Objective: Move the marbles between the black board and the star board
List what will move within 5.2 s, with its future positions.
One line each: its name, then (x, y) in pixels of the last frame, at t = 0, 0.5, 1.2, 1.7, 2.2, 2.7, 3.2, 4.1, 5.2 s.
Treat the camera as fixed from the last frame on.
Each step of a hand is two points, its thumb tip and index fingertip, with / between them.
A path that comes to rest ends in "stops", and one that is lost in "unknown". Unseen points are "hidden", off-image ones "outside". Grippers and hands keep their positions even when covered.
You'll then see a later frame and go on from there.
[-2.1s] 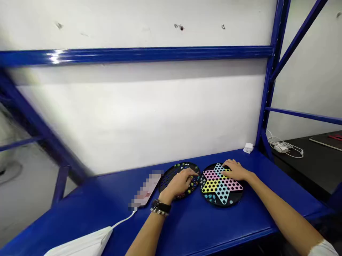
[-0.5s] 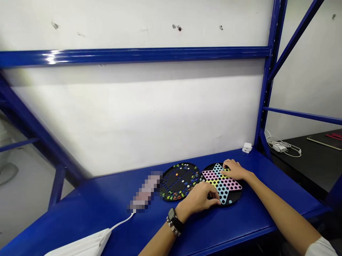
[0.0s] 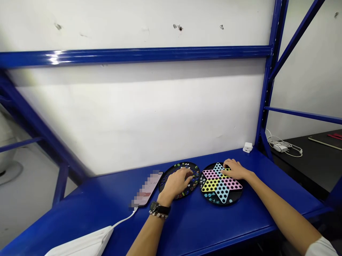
pale blue marbles: hidden hidden hidden (190, 176) (200, 173) (209, 170) hidden hidden hidden

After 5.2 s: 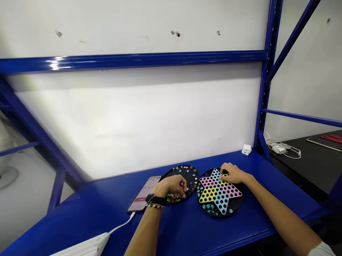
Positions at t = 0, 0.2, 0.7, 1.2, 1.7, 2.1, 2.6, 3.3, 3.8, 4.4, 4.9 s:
red marbles: hidden hidden hidden hidden hidden hidden hidden hidden hidden (194, 184) (183, 179)
left hand: (181, 198)/(184, 194) (181, 200)/(185, 196) (185, 198)/(189, 193) (190, 196)/(189, 194) (191, 196)/(192, 193) (190, 199)/(193, 195) (191, 199)/(194, 197) (204, 176)/(204, 175) (210, 172)/(209, 171) (195, 186)/(196, 185) (187, 182)/(185, 184)

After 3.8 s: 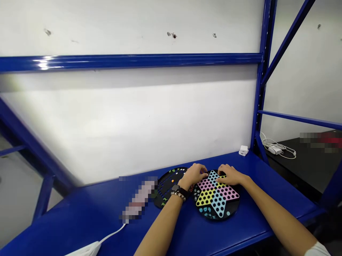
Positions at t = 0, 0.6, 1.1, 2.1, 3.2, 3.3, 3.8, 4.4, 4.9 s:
red marbles: hidden (191, 186) (179, 182) hidden (170, 198) (170, 198) (176, 195) (178, 198) (189, 182)
left hand: (207, 174)/(206, 173) (192, 189)/(193, 187) (183, 185)/(181, 187) unknown
right hand: (216, 180)/(220, 178) (216, 180)/(220, 178) (216, 180)/(219, 178) (216, 180)/(220, 178) (216, 180)/(220, 178) (216, 180)/(220, 178) (216, 180)/(220, 178) (216, 180)/(220, 178) (220, 162)/(223, 171)

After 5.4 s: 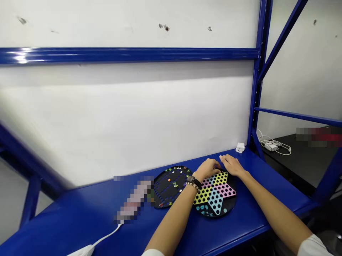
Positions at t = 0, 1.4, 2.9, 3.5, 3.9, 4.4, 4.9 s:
left hand: (220, 172)/(221, 170) (171, 202)/(169, 203) (217, 170)/(221, 171) (220, 168)/(221, 169) (185, 169)/(188, 167) (215, 167)/(215, 165) (218, 169)/(220, 171)

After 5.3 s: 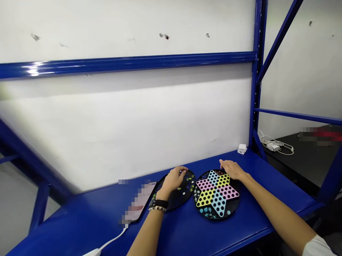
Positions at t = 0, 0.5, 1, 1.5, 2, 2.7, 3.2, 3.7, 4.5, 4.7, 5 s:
yellow marbles: hidden hidden (191, 181) (191, 184) (191, 186) (180, 200) (177, 182) (180, 188) (189, 180) (191, 182) (191, 184)
left hand: (184, 171)/(187, 171) (188, 182)/(192, 177) (191, 182)/(192, 179) (193, 186)/(195, 185) (192, 188)/(193, 187) (179, 206)/(179, 203) (181, 183)/(179, 184) (182, 189)/(180, 190) (191, 180)/(191, 181) (194, 183)/(195, 185) (191, 184)/(194, 185)

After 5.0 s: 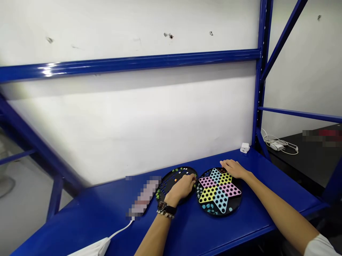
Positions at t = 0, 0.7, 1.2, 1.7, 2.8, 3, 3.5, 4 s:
yellow marbles: (193, 181) (191, 191) (211, 183) (237, 204) (232, 205) stops
yellow-green marbles: hidden hidden hidden hidden (184, 198) (187, 193) (235, 199) (231, 202)
left hand: (194, 181)/(196, 182) (190, 197)/(192, 192) (213, 184)/(211, 187) (239, 211)/(244, 206) (186, 201)/(186, 200) (192, 195)/(191, 195) (238, 199)/(236, 197) (214, 173)/(215, 172)

